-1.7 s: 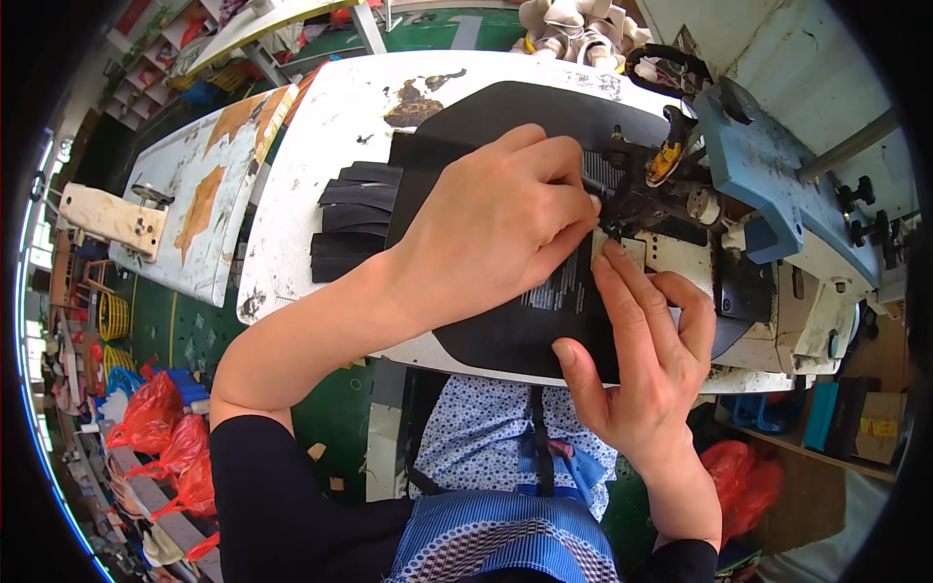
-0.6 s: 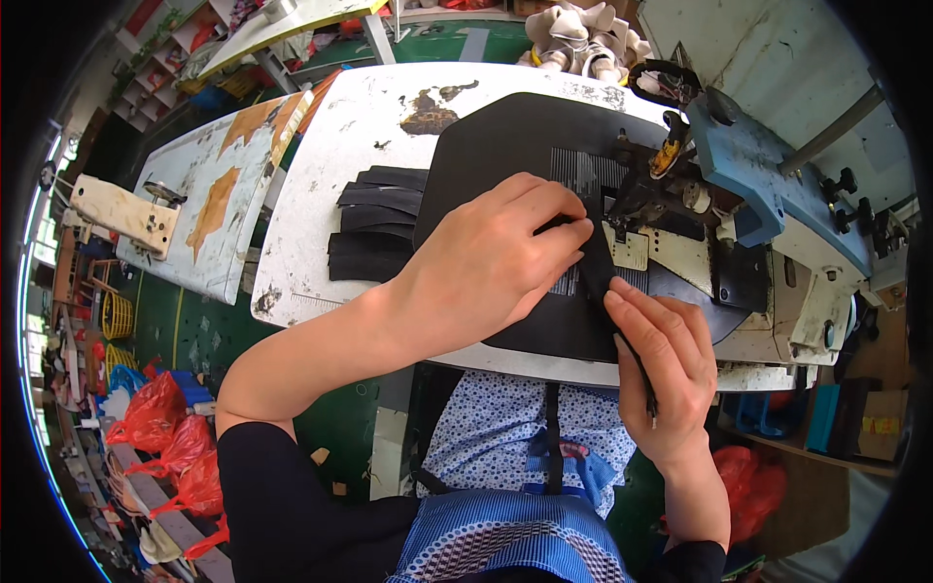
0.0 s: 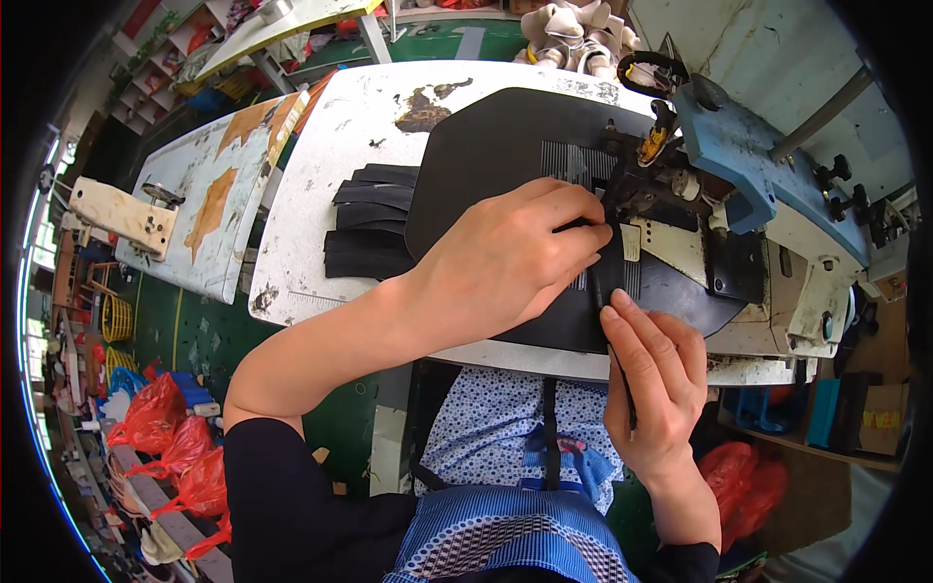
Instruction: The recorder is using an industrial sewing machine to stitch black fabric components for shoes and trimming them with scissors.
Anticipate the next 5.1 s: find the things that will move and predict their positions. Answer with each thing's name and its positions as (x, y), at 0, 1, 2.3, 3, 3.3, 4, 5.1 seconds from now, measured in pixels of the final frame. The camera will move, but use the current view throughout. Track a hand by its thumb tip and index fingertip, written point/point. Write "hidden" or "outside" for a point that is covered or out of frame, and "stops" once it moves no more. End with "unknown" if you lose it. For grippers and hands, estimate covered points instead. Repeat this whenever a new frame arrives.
black fabric strip: (612, 277) (610, 272) (599, 188) (580, 118) (573, 105) (416, 337) hidden
left hand: (582, 263)/(601, 237) (581, 264)/(585, 237) (580, 254)/(585, 213) (574, 161)/(568, 126) (574, 128)/(580, 81) (407, 282)/(402, 218) (568, 280)/(573, 264)
right hand: (619, 351)/(612, 312) (608, 363)/(601, 333) (575, 339)/(600, 279) (563, 318)/(595, 249) (568, 312)/(594, 248) (464, 396)/(469, 416) (559, 428)/(560, 423)

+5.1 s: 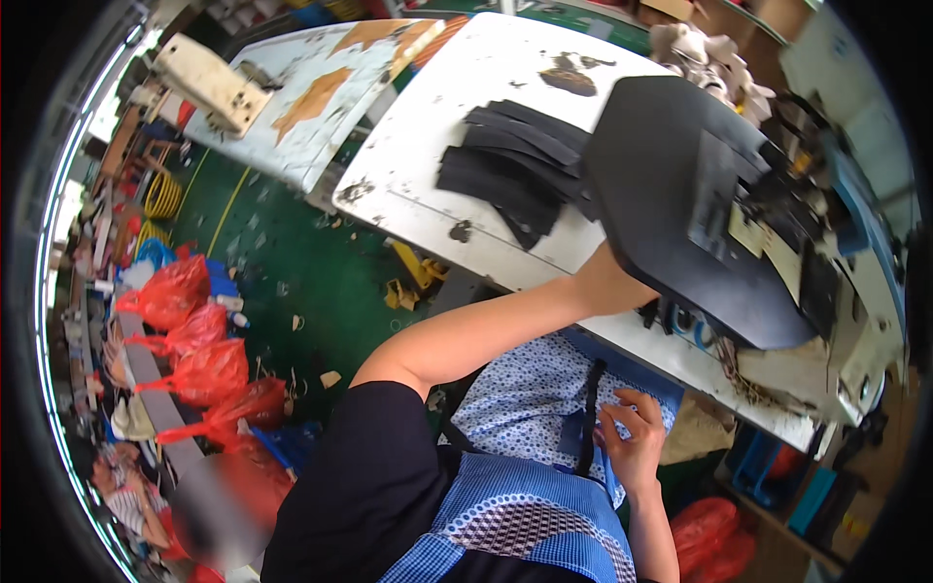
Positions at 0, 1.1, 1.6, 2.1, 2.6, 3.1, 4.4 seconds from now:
blue-handled scissors: (685, 321) (718, 318) (689, 439) (664, 414) (669, 437) (661, 403) (645, 430)
bunch of black fabric strips: (503, 189) (501, 208) (554, 299) (596, 397) (593, 398) (619, 413) (590, 419)
left hand: (663, 269)/(671, 255) (499, 211)/(498, 187) (549, 322)/(561, 294) (588, 422)/(595, 409) (590, 379)/(585, 406) (598, 412)/(583, 431) (596, 399)/(605, 411)
right hand: (605, 412)/(609, 408) (719, 301)/(721, 309) (672, 461)/(668, 448) (615, 425)/(639, 419) (612, 435)/(642, 432) (623, 407)/(647, 409) (611, 430)/(630, 425)

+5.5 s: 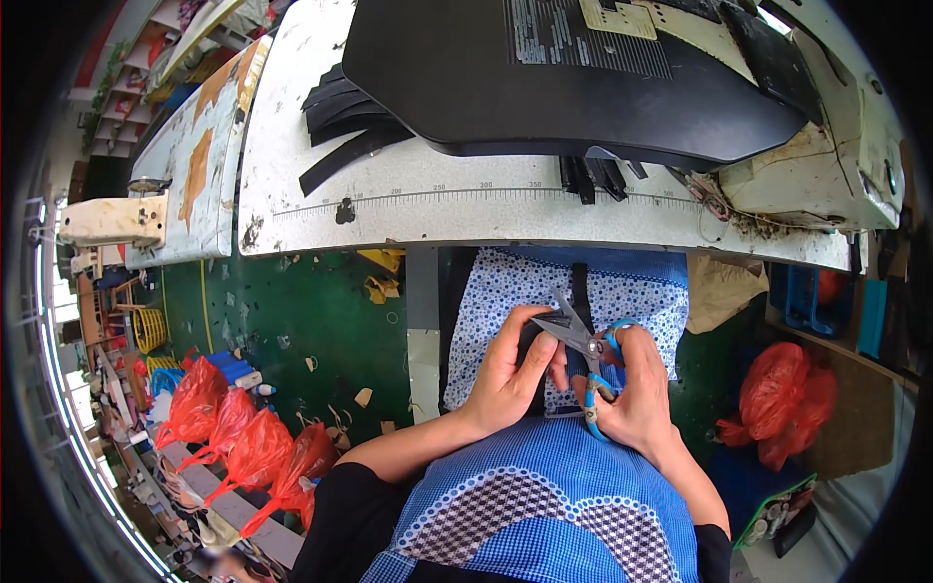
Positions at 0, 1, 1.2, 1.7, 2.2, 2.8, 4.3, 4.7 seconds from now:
blue-handled scissors: (589, 353) (585, 354) (589, 353) (632, 377) (672, 345) (667, 211) stops
bunch of black fabric strips: (534, 350) (531, 348) (536, 345) (615, 352) (599, 331) (449, 204) (451, 181) (524, 191)
left hand: (553, 338)/(558, 319) (551, 343)/(553, 326) (557, 339)/(556, 324) (620, 351)/(616, 340) (597, 322)/(599, 315) (458, 149)/(467, 141) (514, 245)/(514, 215) (518, 249)/(515, 209)
right hand: (580, 384)/(609, 346) (575, 392)/(599, 340) (576, 391)/(603, 341) (591, 396)/(623, 393) (648, 363)/(664, 361) (686, 195)/(708, 188) (536, 180)/(541, 177) (562, 224)/(546, 199)

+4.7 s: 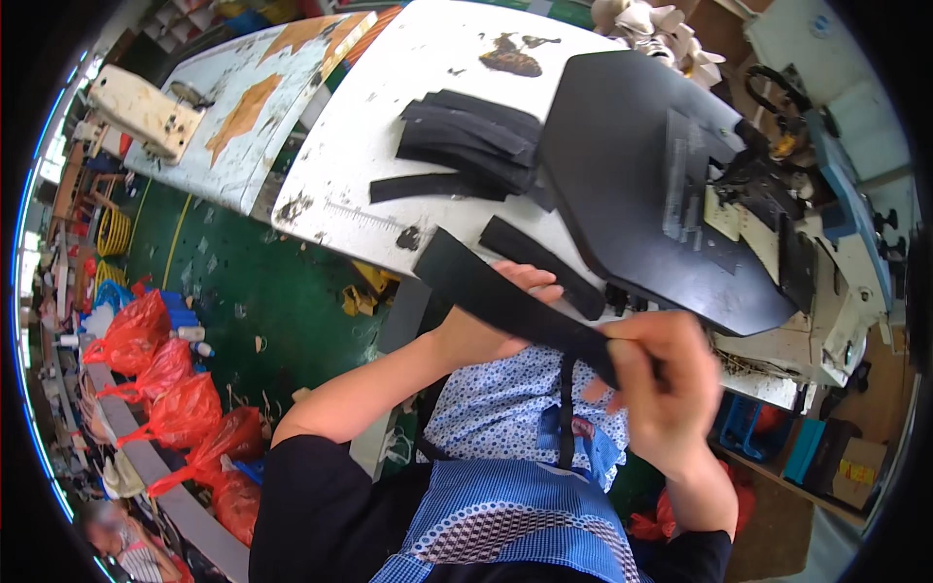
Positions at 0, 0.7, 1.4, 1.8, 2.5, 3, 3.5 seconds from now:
black fabric strip: (525, 310) (713, 290) (699, 294) (700, 283) (706, 249) (711, 215) (710, 158)
left hand: (541, 327)/(554, 295) (679, 341)/(698, 229) (691, 285)/(701, 217) (685, 274)/(706, 216) (670, 281)/(703, 214) (676, 250)/(695, 197) (672, 220)/(690, 182)
right hand: (627, 340)/(627, 321) (721, 356)/(737, 324) (691, 357)/(700, 331) (693, 353)/(698, 324) (648, 358)/(697, 299) (650, 331)/(698, 271) (645, 311)/(699, 245)

